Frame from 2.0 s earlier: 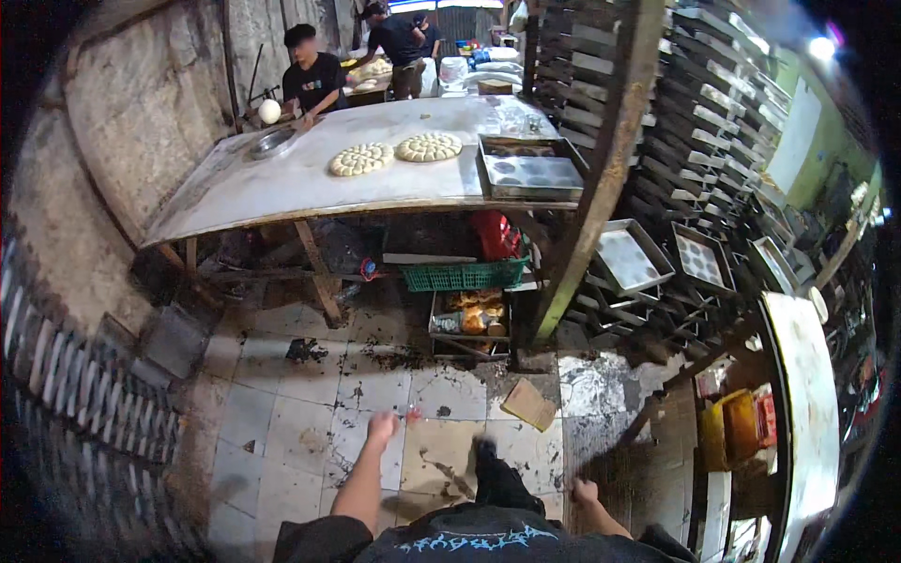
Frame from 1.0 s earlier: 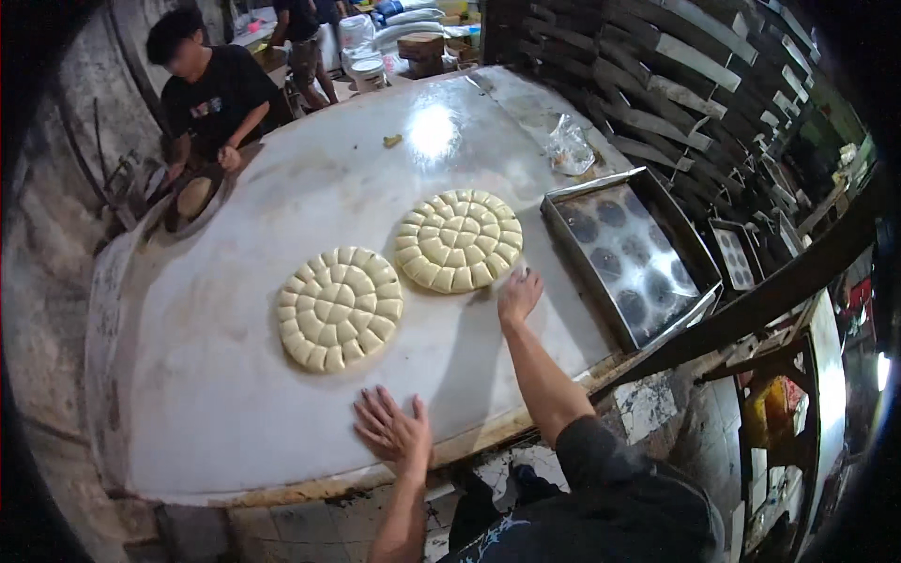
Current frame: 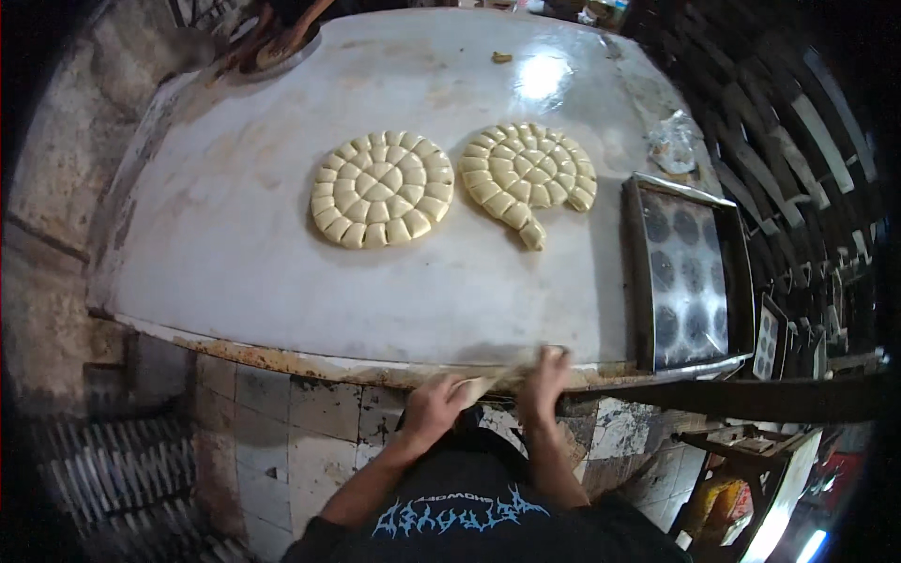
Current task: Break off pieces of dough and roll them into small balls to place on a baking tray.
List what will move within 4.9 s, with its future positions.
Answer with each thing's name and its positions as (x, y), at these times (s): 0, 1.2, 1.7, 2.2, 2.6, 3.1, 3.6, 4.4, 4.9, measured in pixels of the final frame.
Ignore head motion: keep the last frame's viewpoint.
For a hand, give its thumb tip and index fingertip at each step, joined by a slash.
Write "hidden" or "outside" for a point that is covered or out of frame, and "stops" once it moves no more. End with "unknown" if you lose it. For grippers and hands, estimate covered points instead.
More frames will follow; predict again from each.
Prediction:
small dough ball: (546, 360) (527, 299) (551, 323) (512, 325) (536, 297) (541, 294) (567, 328) (564, 355) (624, 357)
small dough ball: (469, 388) (436, 289) (435, 296) (434, 303) (446, 281) (447, 297) (430, 305) (436, 305) (481, 300)
left hand: (461, 376)/(452, 367) (454, 296)/(448, 291) (451, 295)/(449, 290) (448, 300)/(443, 295) (462, 284)/(457, 280) (463, 298)/(460, 292) (421, 296)/(416, 281) (459, 298)/(453, 295) (497, 311)/(497, 297)
right hand: (550, 344)/(554, 345) (507, 300)/(514, 299) (528, 325)/(534, 315) (500, 325)/(504, 312) (518, 290)/(525, 294) (525, 289)/(534, 291) (611, 287)/(599, 280) (547, 350)/(550, 338) (630, 371)/(627, 355)

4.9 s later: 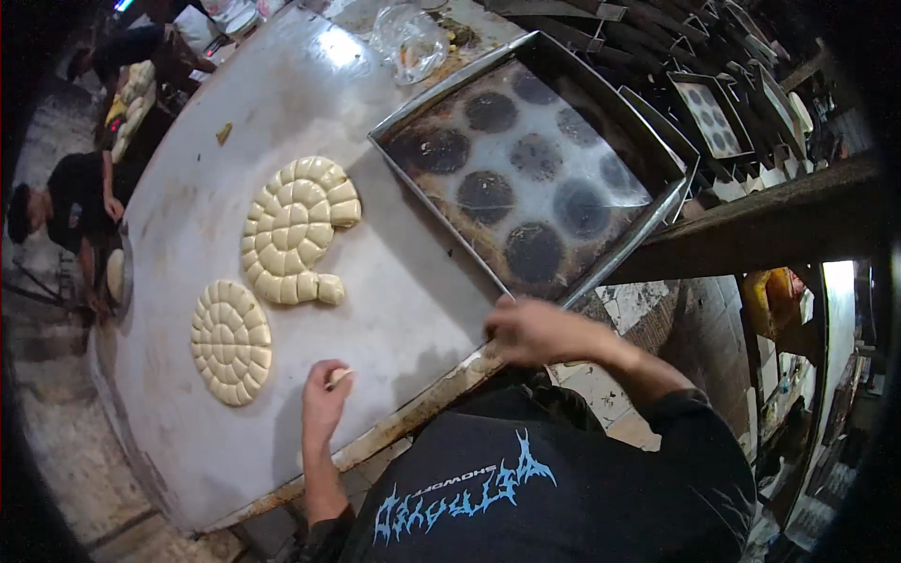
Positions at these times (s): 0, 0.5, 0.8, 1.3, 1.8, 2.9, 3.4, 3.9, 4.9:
small dough ball: (511, 311) (574, 268) stops
small dough ball: (338, 377) (457, 328) (542, 289) stops
small dough ball: hidden hidden hidden (332, 337) (410, 325) (364, 327) (362, 360) (512, 294) (549, 239)
small dough ball: hidden hidden hidden hidden (310, 408) (309, 388) (318, 402) (316, 425) (520, 257)
left hand: (354, 377)/(347, 363) (553, 294)/(549, 257) (390, 337)/(375, 313) (342, 379)/(330, 362) (313, 385)/(310, 389) (311, 376)/(307, 380) (324, 391)/(319, 394) (322, 407)/(318, 407) (333, 401)/(316, 389)
right hand: (508, 343)/(497, 325) (627, 251)/(634, 231) (433, 322)/(436, 311) (336, 335)/(342, 321) (402, 323)/(403, 311) (361, 334)/(364, 331) (350, 371)/(358, 362) (504, 318)/(490, 294) (390, 239)/(399, 225)

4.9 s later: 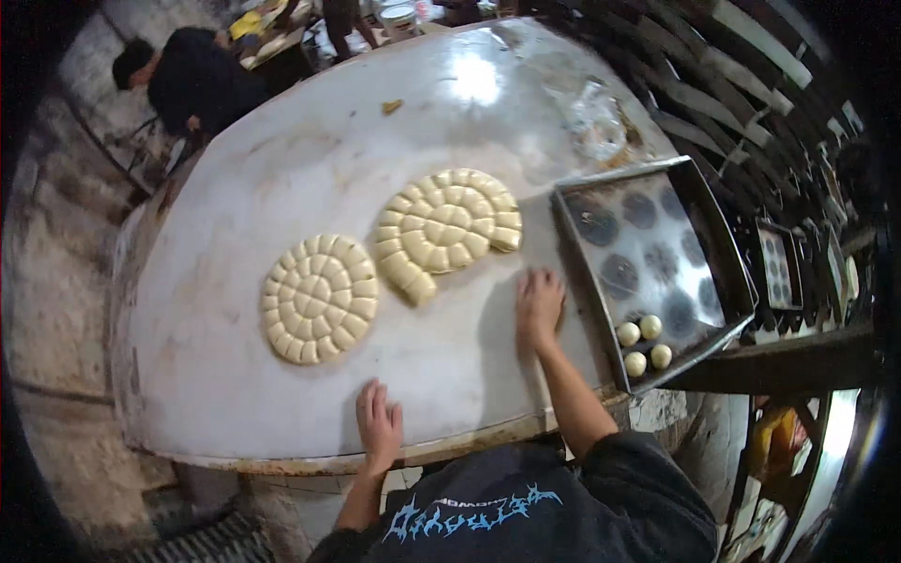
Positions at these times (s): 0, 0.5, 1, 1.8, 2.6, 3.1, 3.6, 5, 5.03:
small dough ball: hidden (514, 293) (519, 375) (503, 323) (537, 391) (533, 366) (529, 397) (644, 296) (644, 296)
small dough ball: hidden hidden (428, 430) (369, 381) (370, 427) (362, 404) (368, 389) (626, 303) (626, 303)
left hand: (399, 400)/(387, 383) (420, 391)/(401, 375) (435, 426)/(424, 420) (386, 371)/(375, 367) (391, 416)/(386, 412) (385, 394)/(379, 392) (384, 385)/(379, 382) (407, 421)/(394, 406) (408, 418)/(394, 403)
right hand: (522, 277)/(532, 269) (501, 294)/(503, 294) (515, 363)/(527, 367) (487, 331)/(491, 325) (513, 395)/(514, 383) (509, 369)/(510, 358) (516, 403)/(515, 390) (494, 177)/(511, 181) (489, 176)/(507, 177)

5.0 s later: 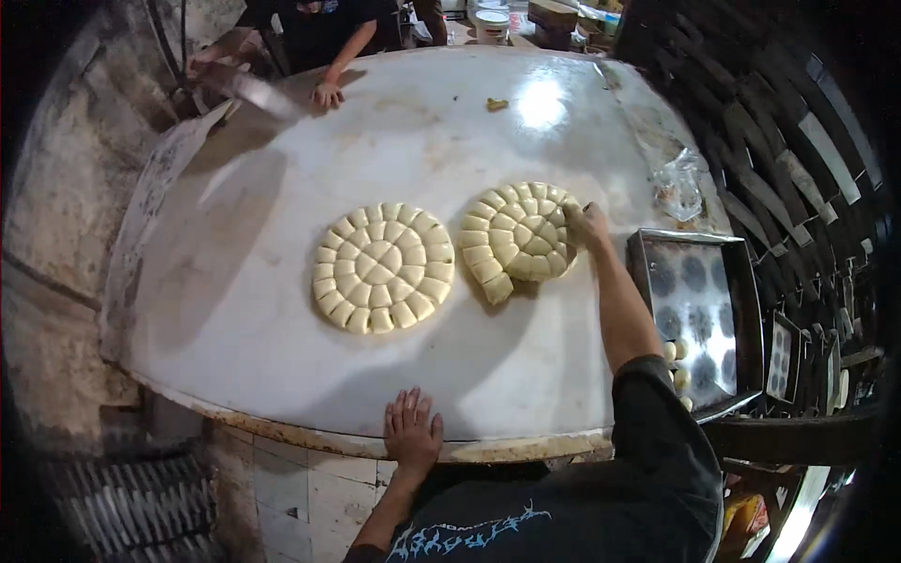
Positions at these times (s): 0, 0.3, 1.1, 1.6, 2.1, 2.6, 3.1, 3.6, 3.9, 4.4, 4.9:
small dough ball: (574, 214) (587, 320) (541, 334) (546, 345) (549, 349) (529, 368) (520, 396) (673, 315) stops
small dough ball: hidden hidden (430, 354) (429, 358) (436, 363) (460, 373) (446, 390) (605, 332) (625, 327) (653, 320) (653, 320)
left hand: (435, 413)/(424, 395) (463, 401)/(456, 384) (465, 355)/(452, 334) (456, 357)/(446, 349) (460, 361)/(453, 355) (479, 370)/(475, 365) (463, 387)/(460, 382) (610, 342)/(610, 321) (636, 319)/(645, 303) (446, 378)/(436, 359) (417, 420)/(405, 404)
right hand: (568, 200)/(580, 207) (593, 296)/(583, 301) (524, 326)/(530, 322) (531, 340)/(535, 339) (534, 343)/(536, 341) (513, 361)/(517, 360) (500, 396)/(507, 388) (666, 313)/(667, 306) (657, 341)/(663, 324) (643, 356)/(651, 339) (493, 281)/(503, 280)

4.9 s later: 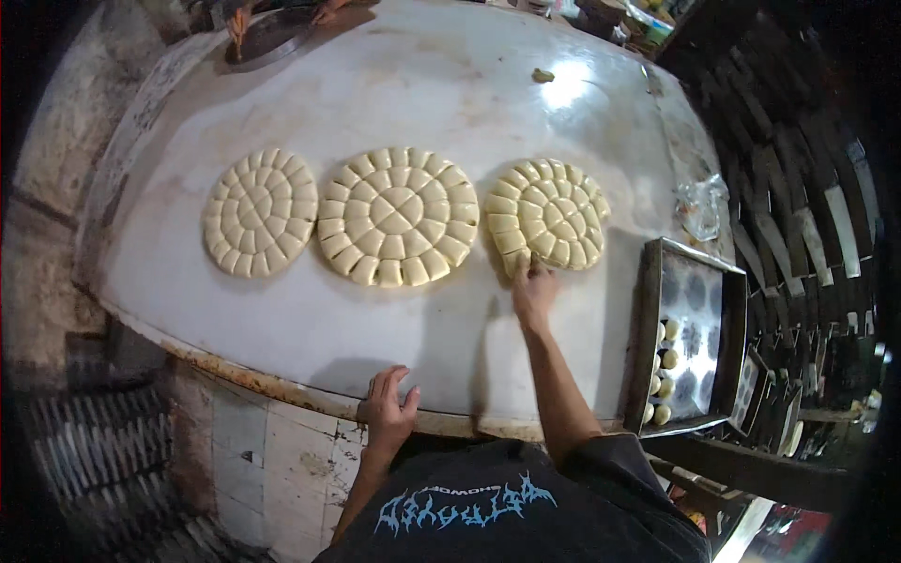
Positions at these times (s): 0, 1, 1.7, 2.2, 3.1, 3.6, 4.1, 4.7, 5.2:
small dough ball: (522, 265) (571, 381) (506, 382) (500, 395) (517, 387) (668, 299) (678, 308) stops
small dough ball: hidden (403, 363) (458, 375) (417, 392) (407, 361) (435, 332) (553, 322) (664, 307) (664, 307)
small dough ball: hidden hidden hidden hidden hidden hidden hidden (586, 241) (588, 346)
left hand: (414, 386)/(404, 366) (422, 334)/(413, 332) (480, 371)/(476, 367) (440, 391)/(434, 387) (430, 359)/(421, 357) (455, 334)/(449, 330) (637, 301)/(649, 281) (437, 387)/(420, 367) (570, 330)/(579, 313)
right hand: (516, 255)/(523, 255) (562, 369)/(572, 364) (490, 379)/(490, 370) (488, 401)/(488, 385) (506, 395)/(509, 378) (662, 294)/(667, 285) (700, 390)/(715, 379) (593, 216)/(599, 224) (593, 338)/(588, 331)

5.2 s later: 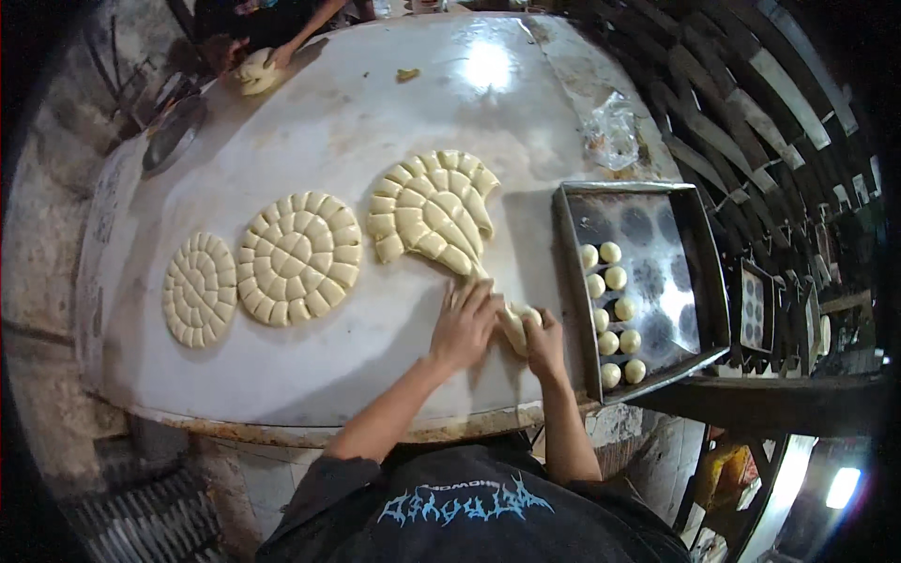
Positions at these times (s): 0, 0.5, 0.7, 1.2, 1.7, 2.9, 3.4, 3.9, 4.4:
small dough ball: (522, 324) (513, 343) (558, 221) (476, 326) (459, 340) (500, 391) (595, 233) (606, 233) (606, 233)
small dough ball: hidden (486, 364) (479, 415) (368, 351) (369, 348) (325, 364) (495, 272) (585, 228) (585, 228)
left hand: (491, 314)/(495, 294) (494, 363)/(482, 362) (486, 412)/(479, 408) (384, 333)/(374, 339) (388, 339)/(375, 338) (342, 357)/(333, 353) (500, 283)/(495, 256) (527, 222)/(527, 199) (401, 365)/(393, 349)
right hand: (525, 314)/(521, 308) (501, 328)/(512, 324) (573, 201)/(571, 205) (458, 328)/(462, 318) (437, 341)/(440, 335) (493, 403)/(488, 383) (589, 231)/(597, 217) (576, 340)/(577, 322) (459, 240)/(466, 241)

